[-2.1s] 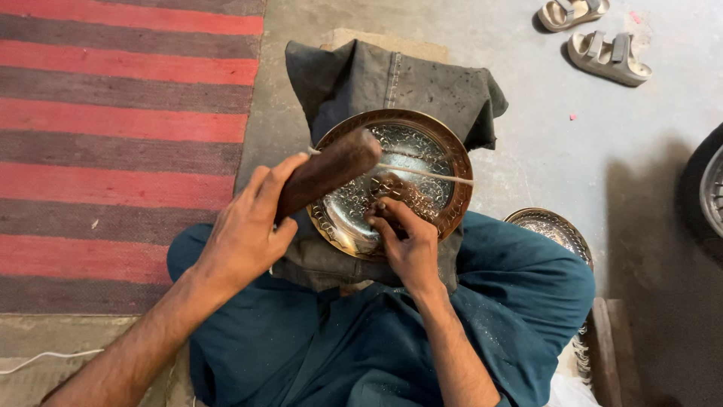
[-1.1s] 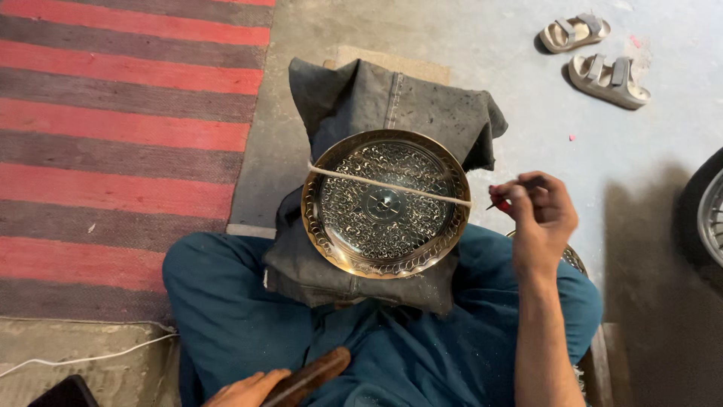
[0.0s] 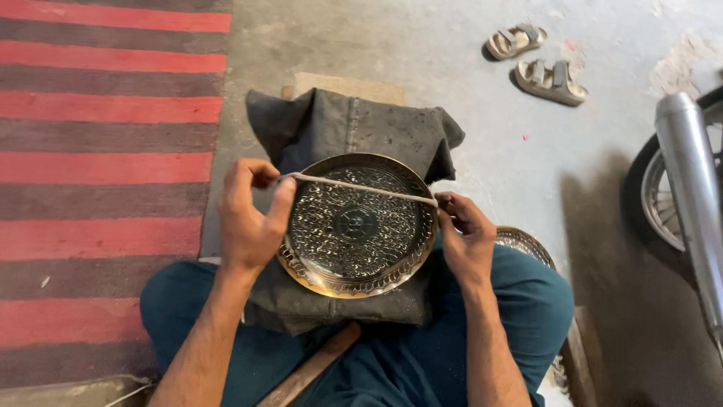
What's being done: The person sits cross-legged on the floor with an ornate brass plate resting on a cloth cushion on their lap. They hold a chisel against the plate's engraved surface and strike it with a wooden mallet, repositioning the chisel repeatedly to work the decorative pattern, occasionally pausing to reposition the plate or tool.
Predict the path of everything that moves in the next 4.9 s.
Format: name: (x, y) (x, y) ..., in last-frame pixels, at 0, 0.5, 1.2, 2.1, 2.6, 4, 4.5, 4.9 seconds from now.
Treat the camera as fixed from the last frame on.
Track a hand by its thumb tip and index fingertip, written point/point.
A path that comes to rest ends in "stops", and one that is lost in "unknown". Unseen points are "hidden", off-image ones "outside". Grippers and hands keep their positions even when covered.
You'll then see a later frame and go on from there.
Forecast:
dark wooden mallet: (303, 373) (303, 373) hidden hidden (293, 357) (252, 278) (237, 284) (233, 283)
small metal chisel: (445, 208) (449, 214) (459, 211) (362, 248) (333, 242) stops
left hand: (286, 179)/(277, 171) (282, 172)/(281, 197) (281, 192)/(290, 197) (326, 332)/(325, 324) (262, 370)/(279, 341) (252, 305)/(240, 250) (246, 293)/(250, 234) (241, 283)/(247, 232)
right hand: (439, 211)/(440, 194) (441, 220)/(442, 204) (468, 208)/(471, 199) (364, 260)/(359, 244) (337, 250)/(330, 234) stops

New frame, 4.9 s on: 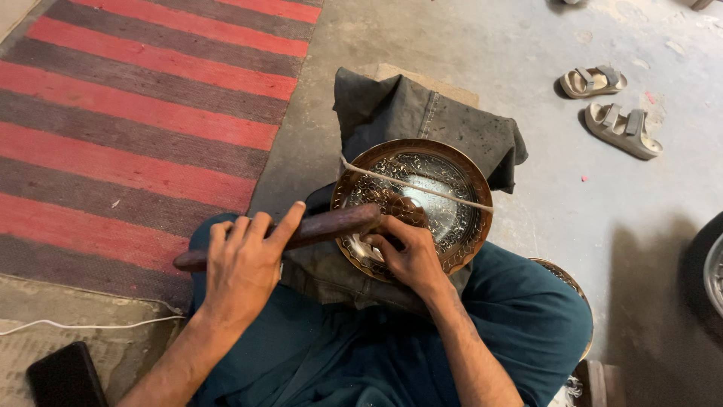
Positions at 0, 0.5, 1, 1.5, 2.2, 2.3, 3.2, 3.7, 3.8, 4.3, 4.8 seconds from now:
dark wooden mallet: (280, 237) (288, 229) (288, 235) (289, 235) (291, 236) (295, 240) (304, 220) (310, 219) (313, 216) (292, 224) (298, 220)
small metal chisel: (371, 232) (368, 225) (373, 228) (373, 228) (385, 227) stops
left hand: (278, 247)/(298, 199) (281, 250)/(294, 200) (284, 250)/(290, 197) (281, 250)/(299, 199) (283, 268)/(287, 208) (287, 269)/(295, 210) (282, 243)/(306, 184) (292, 248)/(306, 185) (289, 242)/(310, 186) (289, 233)/(315, 187) (285, 228)/(311, 187)
right hand: (368, 239)/(368, 223) (369, 238)/(367, 221) (368, 239)/(365, 221) (369, 238)/(367, 221) (380, 238)/(382, 223) stops

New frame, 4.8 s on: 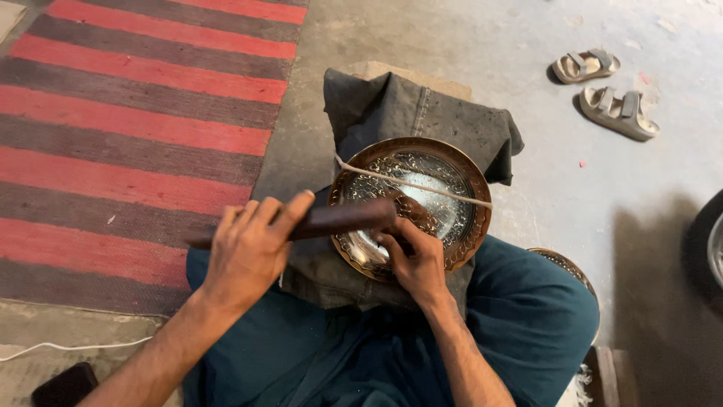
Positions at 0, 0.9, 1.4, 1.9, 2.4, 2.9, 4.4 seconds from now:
dark wooden mallet: (296, 225) (308, 219) (291, 226) (304, 226) (309, 214) (276, 219) (292, 222)
left hand: (284, 234)/(308, 191) (286, 237)/(307, 188) (275, 230)/(310, 192) (284, 257)/(299, 201) (290, 230)/(326, 177) (278, 229)/(308, 186) (287, 224)/(317, 188)

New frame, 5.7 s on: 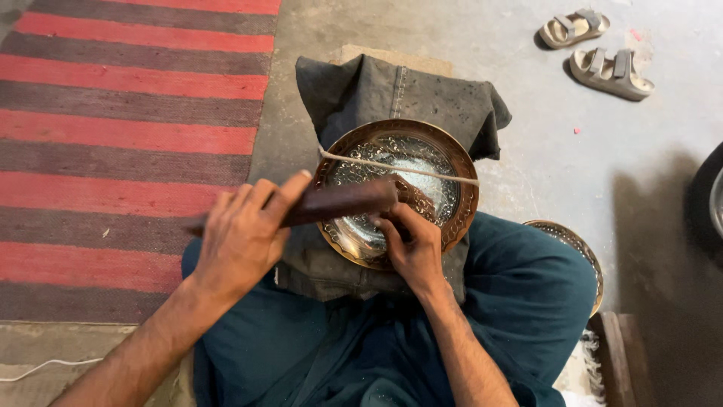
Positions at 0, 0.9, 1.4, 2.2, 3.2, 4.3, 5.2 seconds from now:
dark wooden mallet: (296, 209) (300, 225) (308, 211) (300, 216) (296, 210) (303, 208) (288, 363)
small metal chisel: (385, 217) (388, 224) (389, 222) (389, 217) (390, 220) (385, 216) (477, 225)
left hand: (284, 220)/(305, 173) (286, 258)/(298, 200) (289, 236)/(316, 175) (278, 241)/(303, 181) (283, 221)/(315, 175) (285, 224)/(311, 172) (276, 375)/(302, 339)
right hand: (379, 219)/(380, 203) (387, 230)/(389, 213) (384, 228)/(387, 212) (382, 225)/(385, 209) (380, 224)/(384, 211) (379, 226)/(383, 213) (475, 225)/(480, 218)

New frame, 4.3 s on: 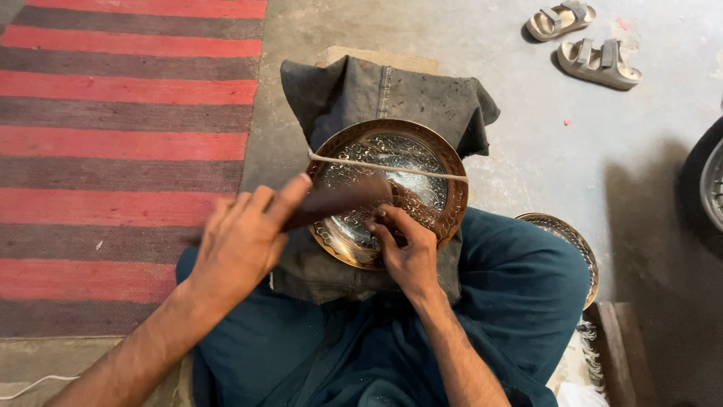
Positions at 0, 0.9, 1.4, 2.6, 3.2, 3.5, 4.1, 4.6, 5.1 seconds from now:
dark wooden mallet: (294, 211) (288, 368) (321, 359) (310, 373) (315, 241) (329, 215) (328, 217) (345, 207) (311, 212)
small metal chisel: (380, 216) (471, 221) (513, 200) (410, 228) (409, 225) (411, 226) (413, 225) (415, 227) (415, 232)
left hand: (279, 228)/(302, 175) (278, 379)/(303, 343) (307, 194)/(301, 180) (307, 365)/(309, 347) (297, 268)/(311, 216) (313, 234)/(348, 177) (303, 238)/(334, 182) (325, 233)/(346, 171) (308, 213)/(345, 182)
right hand: (374, 226)/(377, 212) (469, 221)/(474, 214) (523, 196)/(528, 195) (407, 237)/(411, 220) (404, 229)/(411, 214) stops

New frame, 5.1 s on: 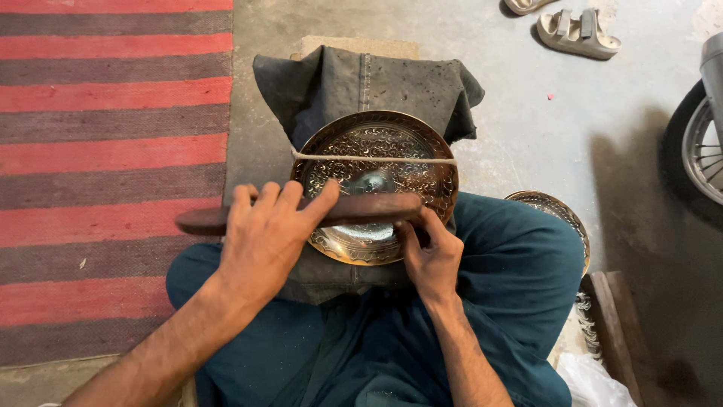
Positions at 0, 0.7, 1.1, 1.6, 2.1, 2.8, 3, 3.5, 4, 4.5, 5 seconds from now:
dark wooden mallet: (300, 214) (304, 210) (311, 208) (334, 199) (273, 292) (304, 263) (294, 255) (293, 249) (305, 233) (294, 244) (303, 233)
small metal chisel: (408, 222) (406, 220) (405, 219) (403, 214) (402, 209) (385, 207) (387, 203) (392, 206) (388, 204) (391, 204) (385, 206)
left hand: (298, 212)/(333, 177) (302, 214)/(337, 174) (304, 213)/(339, 173) (317, 222)/(336, 163) (290, 308)/(268, 272) (307, 294)/(287, 248) (298, 272)/(293, 218) (290, 254)/(309, 203) (307, 252)/(297, 197) (290, 246)/(309, 199) (303, 249)/(296, 193)
right hand: (399, 221)/(407, 206) (399, 219)/(404, 206) (398, 219)/(403, 205) (397, 221)/(403, 204) (407, 221)/(403, 204) (387, 218)/(385, 200) stops

